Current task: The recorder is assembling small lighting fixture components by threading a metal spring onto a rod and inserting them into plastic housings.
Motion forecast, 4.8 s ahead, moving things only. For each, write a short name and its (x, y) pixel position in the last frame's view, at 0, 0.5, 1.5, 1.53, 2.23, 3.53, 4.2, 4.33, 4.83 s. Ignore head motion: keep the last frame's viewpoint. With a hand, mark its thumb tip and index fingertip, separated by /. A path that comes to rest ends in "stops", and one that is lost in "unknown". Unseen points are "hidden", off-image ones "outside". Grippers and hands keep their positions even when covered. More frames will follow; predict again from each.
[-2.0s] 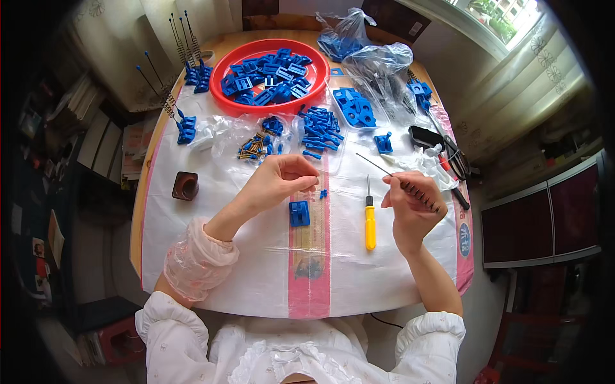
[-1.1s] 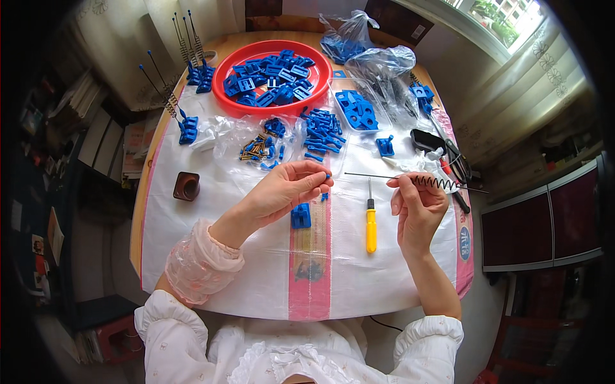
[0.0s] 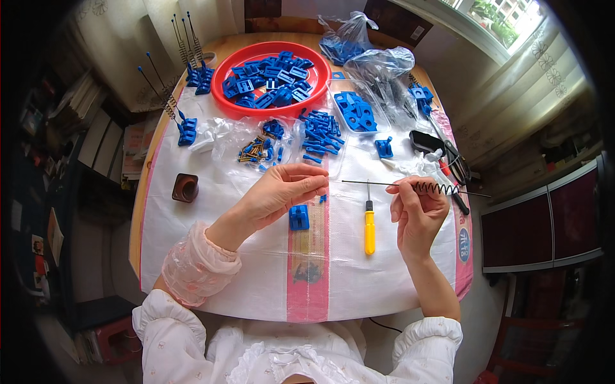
black metal rod with coil spring: (418, 187) (418, 189) (417, 190) (417, 191) (417, 194) (411, 207) stops
left hand: (320, 179)/(326, 174) (320, 181)/(325, 178) (322, 185)/(326, 181) (322, 184)/(326, 181) (320, 176)/(328, 183) (324, 177)/(330, 185) stops
right hand: (403, 184)/(403, 184) (402, 186)/(402, 186) (401, 187)/(401, 188) (401, 188)/(400, 188) (399, 190)/(400, 191) (386, 204)/(392, 197) stops

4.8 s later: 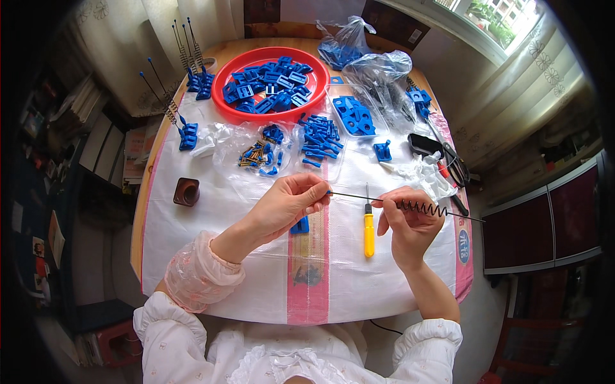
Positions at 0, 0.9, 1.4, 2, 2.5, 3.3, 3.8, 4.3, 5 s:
black metal rod with coil spring: (408, 206) (404, 218) stops
right hand: (384, 204)/(389, 198) (374, 213)/(383, 205) stops

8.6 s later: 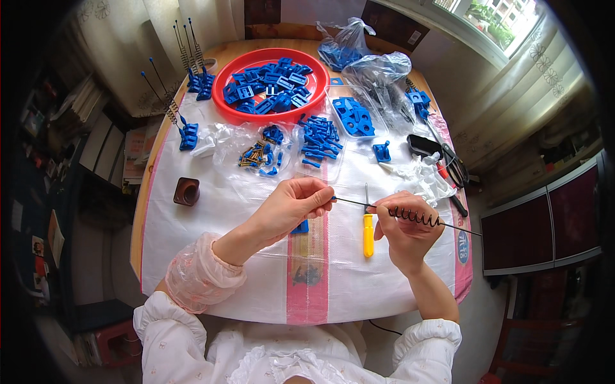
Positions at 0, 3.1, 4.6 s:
black metal rod with coil spring: (406, 215) (411, 216) (391, 217)
tiny blue plastic end cap: (333, 198) (337, 205) (345, 227)
left hand: (330, 191)/(331, 198) (334, 198)/(338, 206) (321, 209)/(344, 226)
right hand: (375, 212)/(383, 204) (377, 217)/(383, 209) (367, 226)/(370, 226)

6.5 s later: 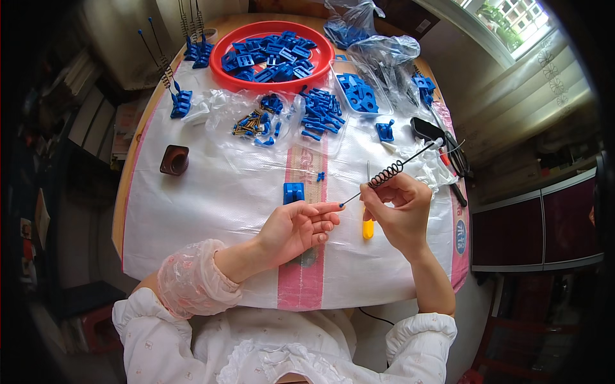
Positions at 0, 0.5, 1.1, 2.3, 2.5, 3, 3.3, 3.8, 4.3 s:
right hand: (364, 188)/(370, 195) (362, 192)/(368, 198) (363, 193)/(368, 198) (358, 195)/(365, 199) (359, 196)/(367, 200) (358, 197)/(365, 200) (358, 197)/(366, 200) (357, 197)/(365, 199) (349, 198)/(356, 203)

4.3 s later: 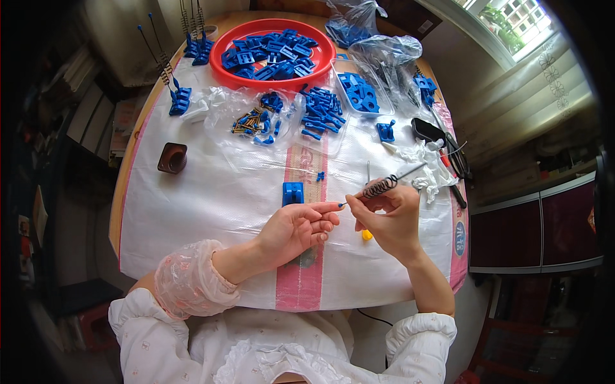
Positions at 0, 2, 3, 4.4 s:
black metal rod with coil spring: (381, 185) (388, 180) (389, 168) (385, 182)
right hand: (350, 199)/(357, 203) (355, 196)/(362, 202) (361, 185)/(366, 193) (351, 196)/(359, 205)

